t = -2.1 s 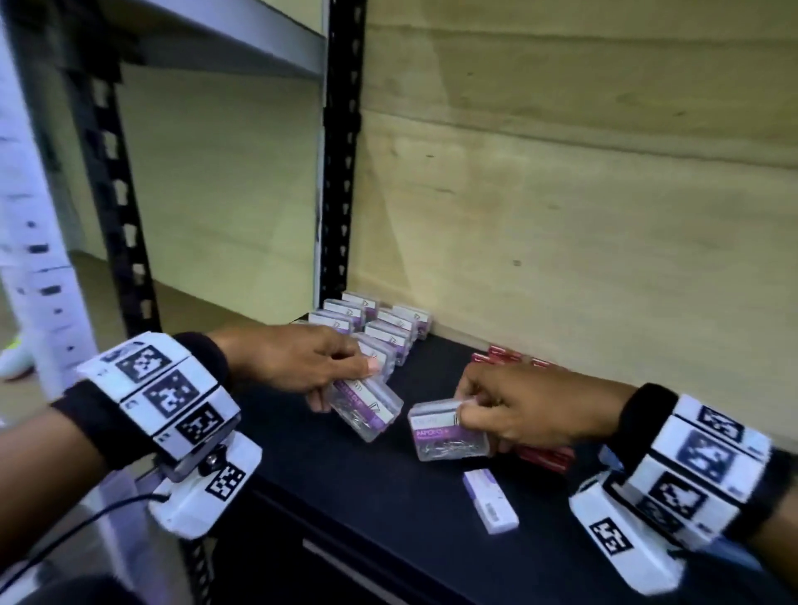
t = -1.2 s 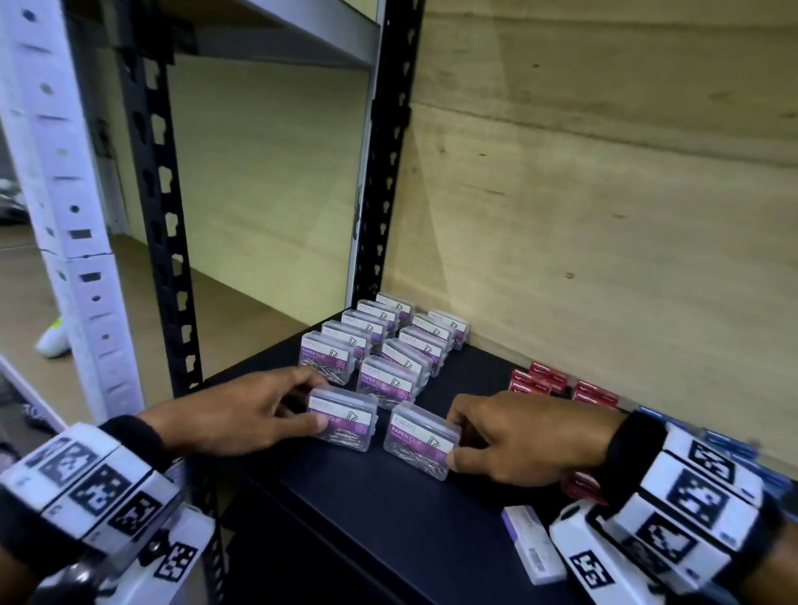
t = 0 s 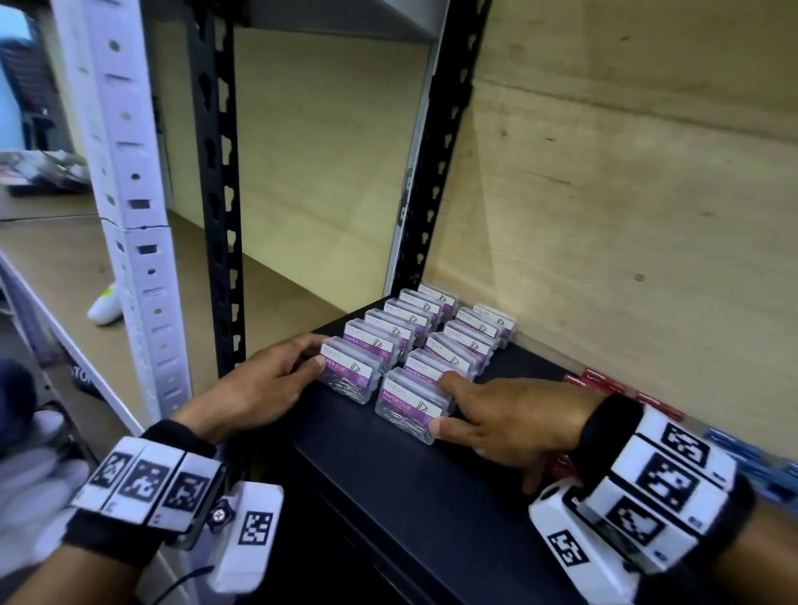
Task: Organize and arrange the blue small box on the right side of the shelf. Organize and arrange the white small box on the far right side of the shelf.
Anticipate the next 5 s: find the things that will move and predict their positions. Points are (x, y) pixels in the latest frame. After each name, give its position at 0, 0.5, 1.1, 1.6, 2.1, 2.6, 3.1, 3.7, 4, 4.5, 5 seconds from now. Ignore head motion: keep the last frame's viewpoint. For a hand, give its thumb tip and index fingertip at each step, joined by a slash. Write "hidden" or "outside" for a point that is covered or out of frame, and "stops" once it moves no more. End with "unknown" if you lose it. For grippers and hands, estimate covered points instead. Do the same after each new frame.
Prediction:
small white and purple box: (597, 572) (597, 572) (597, 572) outside outside outside outside outside outside outside outside
left hand: (326, 356)/(344, 343) (337, 346)/(321, 301) (584, 550)/(564, 497) outside/(664, 601) outside outside outside outside outside outside outside
right hand: (432, 425)/(444, 402) (450, 454)/(471, 402) (615, 504)/(617, 484) outside outside outside outside outside outside outside outside

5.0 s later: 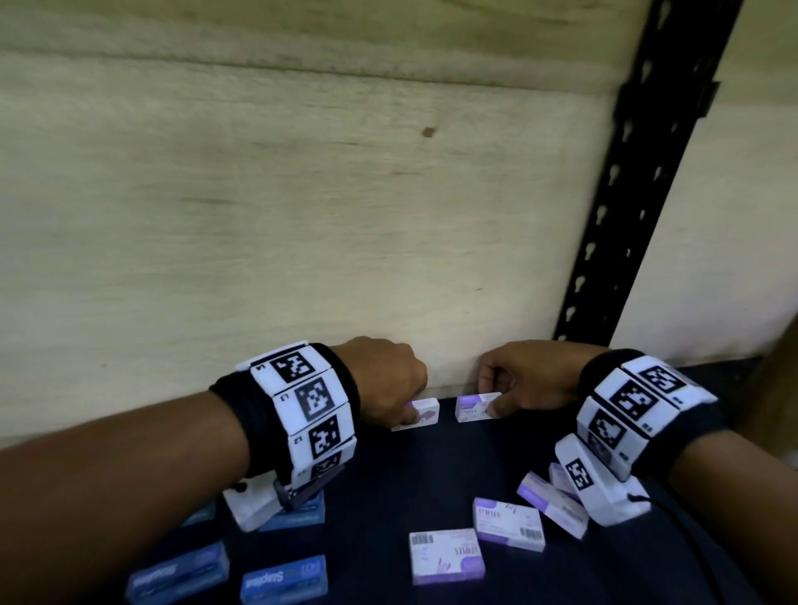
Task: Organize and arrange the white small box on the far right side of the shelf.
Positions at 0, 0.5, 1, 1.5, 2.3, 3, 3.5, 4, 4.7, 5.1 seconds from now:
small white and purple box: (446, 556) (446, 556) (446, 556) (445, 557) (441, 573) (410, 573) (431, 473) (439, 446) hidden hidden
small white and purple box: (552, 504) (552, 504) (552, 504) (548, 501) (520, 459) (500, 444) (499, 443) (496, 432) stops
small white and purple box: (509, 524) (509, 524) (509, 524) (509, 524) (509, 524) (509, 524) (509, 524) (509, 524) (511, 525) (489, 527)
small white and purple box: (574, 483) (574, 483) (574, 483) (574, 483) (574, 483) (574, 483) (574, 483) (574, 483) (580, 484) (552, 489)
left hand: (419, 411)/(397, 398) (430, 433)/(408, 407) outside/(408, 518) (433, 591)/(430, 521) (445, 600)/(447, 527) (425, 561)/(470, 553) (426, 467)/(417, 451) (437, 448)/(412, 437) (508, 544)/(482, 502) (474, 529)/(444, 506)
right hand: (486, 408)/(483, 396) (487, 416)/(484, 396) (519, 484)/(537, 458) (551, 539)/(541, 486) (515, 459)/(530, 455) (493, 446)/(486, 433) (490, 447)/(490, 427) (494, 432)/(487, 413) (558, 488)/(595, 466) (577, 518)/(575, 484)

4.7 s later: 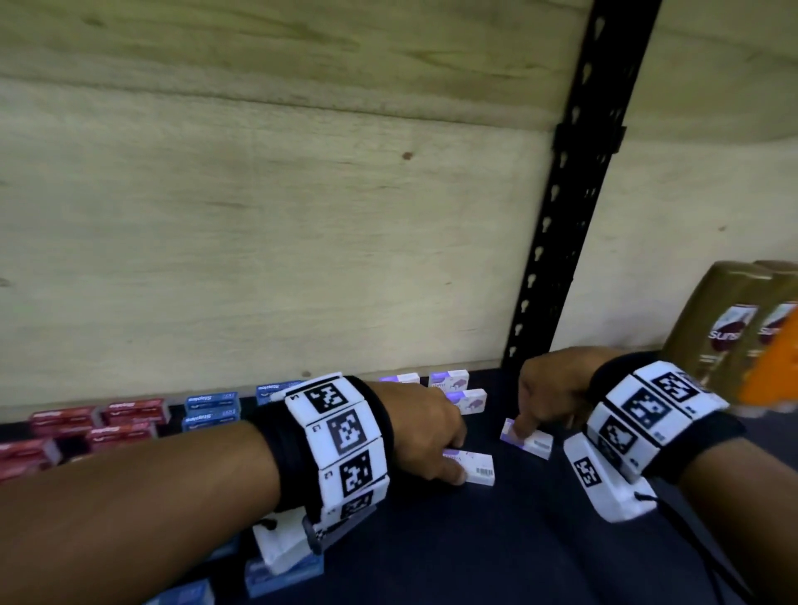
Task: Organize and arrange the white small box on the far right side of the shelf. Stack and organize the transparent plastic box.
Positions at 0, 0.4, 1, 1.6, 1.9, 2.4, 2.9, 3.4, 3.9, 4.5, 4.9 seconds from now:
small white and purple box: (470, 467) (452, 468) (418, 440) (428, 439) (433, 438) (425, 439) hidden hidden hidden hidden hidden
small white and purple box: (526, 438) (506, 444) (494, 426) (479, 426) (479, 426) (478, 428) hidden hidden hidden hidden hidden
left hand: (466, 477)/(448, 452) (440, 467)/(417, 454) (398, 430)/(385, 427) (411, 431)/(408, 409) (416, 434)/(412, 406) (355, 413)/(349, 370) outside outside outside outside unknown
right hand: (508, 440)/(539, 424) (521, 462)/(523, 439) (510, 420)/(510, 426) (487, 424)/(487, 412) (487, 431)/(486, 411) (457, 415)/(474, 377) outside/(8, 466) outside outside unknown

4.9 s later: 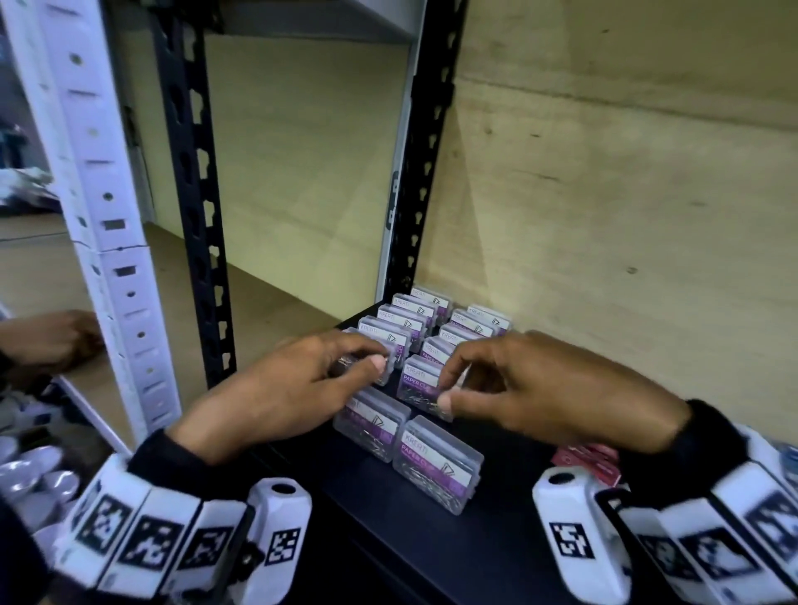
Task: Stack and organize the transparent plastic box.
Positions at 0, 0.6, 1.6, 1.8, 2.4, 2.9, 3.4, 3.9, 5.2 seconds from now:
clear paper clip box: (368, 358) (373, 361) (401, 403) (403, 404) (392, 398) stops
clear paper clip box: (425, 384) (429, 390) (456, 439) stops
clear paper clip box: (384, 336) (384, 336) (384, 336) (384, 336) (384, 336) (384, 345) (400, 366) (404, 384) (404, 382)
clear paper clip box: (441, 354) (441, 354) (441, 354) (441, 354) (441, 354) (448, 366) (456, 391) (463, 412) (466, 418)
left hand: (392, 361)/(403, 351) (389, 343)/(388, 339) (417, 387)/(427, 387) (423, 387)/(428, 385) (433, 348)/(427, 348) (409, 320)/(401, 321) (430, 343)/(420, 340) (434, 364)/(427, 368) (410, 306)/(410, 302)
right hand: (428, 408)/(435, 394) (445, 397)/(425, 363) (470, 441)/(445, 413) (450, 476)/(447, 419) (448, 409)/(451, 387) (453, 363)/(453, 347) (466, 392)/(457, 373) (476, 417)/(463, 394) (469, 345)/(463, 324)

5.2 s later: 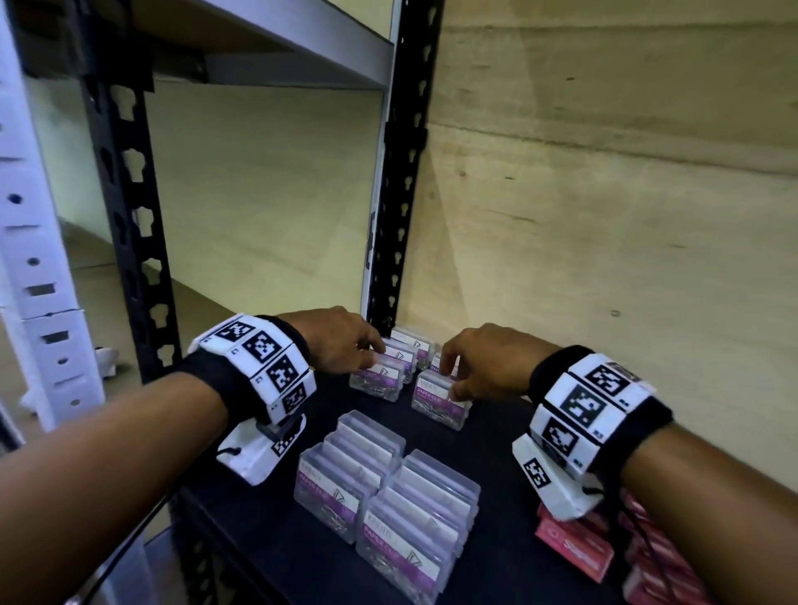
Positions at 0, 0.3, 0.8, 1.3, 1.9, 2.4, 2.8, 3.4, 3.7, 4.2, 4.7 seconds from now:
clear paper clip box: (378, 377) (379, 379) (391, 409) (395, 428) (399, 435) (388, 428) stops
clear paper clip box: (440, 399) (441, 400) (444, 437) (452, 457) stops
clear paper clip box: (398, 355) (398, 355) (398, 355) (398, 355) (398, 355) (398, 355) (393, 360) (395, 368) (402, 386) (403, 408) (403, 417)
clear paper clip box: (454, 380) (454, 380) (454, 380) (454, 380) (454, 380) (454, 380) (453, 378) (452, 386) (455, 404) (460, 431) (461, 444)
left hand: (383, 355)/(386, 348) (377, 358)/(388, 356) (395, 386)/(406, 386) (397, 413)/(407, 409) (401, 429)/(406, 421) (414, 374)/(398, 375) (389, 335)/(404, 334) (400, 346)/(413, 347) (409, 364)/(423, 366) (410, 391)/(422, 398) (409, 407)/(420, 414)
right hand: (447, 397)/(441, 372) (445, 397)/(435, 375) (448, 432)/(438, 411) (457, 463)/(443, 437) (461, 475)/(444, 447) (450, 423)/(444, 406) (461, 375)/(456, 357) (458, 382)/(447, 365) (461, 400)/(449, 379) (464, 435)/(452, 411) (469, 445)/(451, 426)

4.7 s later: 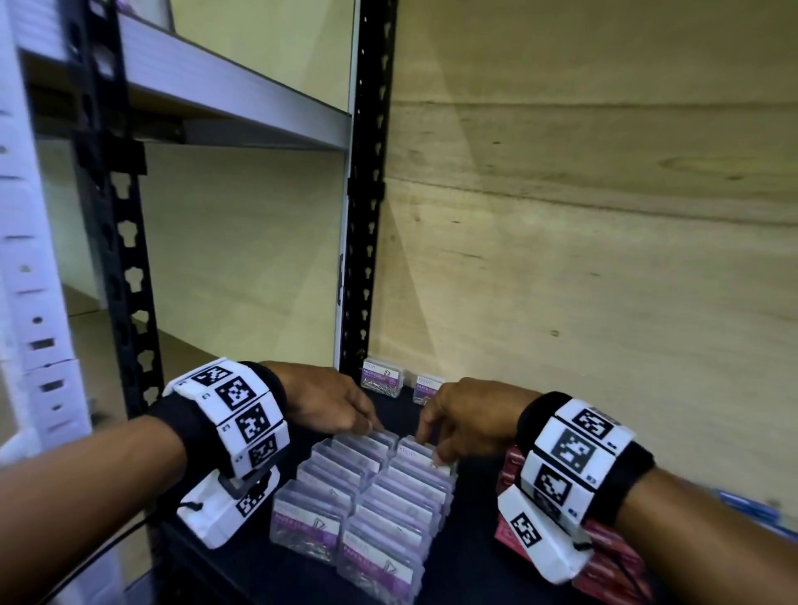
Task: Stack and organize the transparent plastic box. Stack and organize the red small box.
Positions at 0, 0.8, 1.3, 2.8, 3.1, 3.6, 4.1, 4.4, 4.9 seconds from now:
clear paper clip box: (382, 377) (382, 377) (382, 377) (381, 416) (380, 422) stops
clear paper clip box: (430, 388) (430, 388) (430, 388) (431, 429) (432, 439) stops
left hand: (376, 428)/(388, 434) (267, 547)/(362, 409) (279, 440)/(348, 367) (374, 403)/(398, 403) (372, 406)/(396, 414) (462, 410)/(461, 401) (536, 535)/(561, 517) (537, 544)/(572, 530) (531, 536)/(549, 531)
right hand: (431, 459)/(416, 444) (391, 501)/(415, 450) (404, 440)/(428, 434) (446, 434)/(432, 414) (449, 449)/(430, 427) (515, 460)/(511, 457) (629, 574)/(629, 552) (626, 584)/(628, 557) (623, 583)/(622, 563)

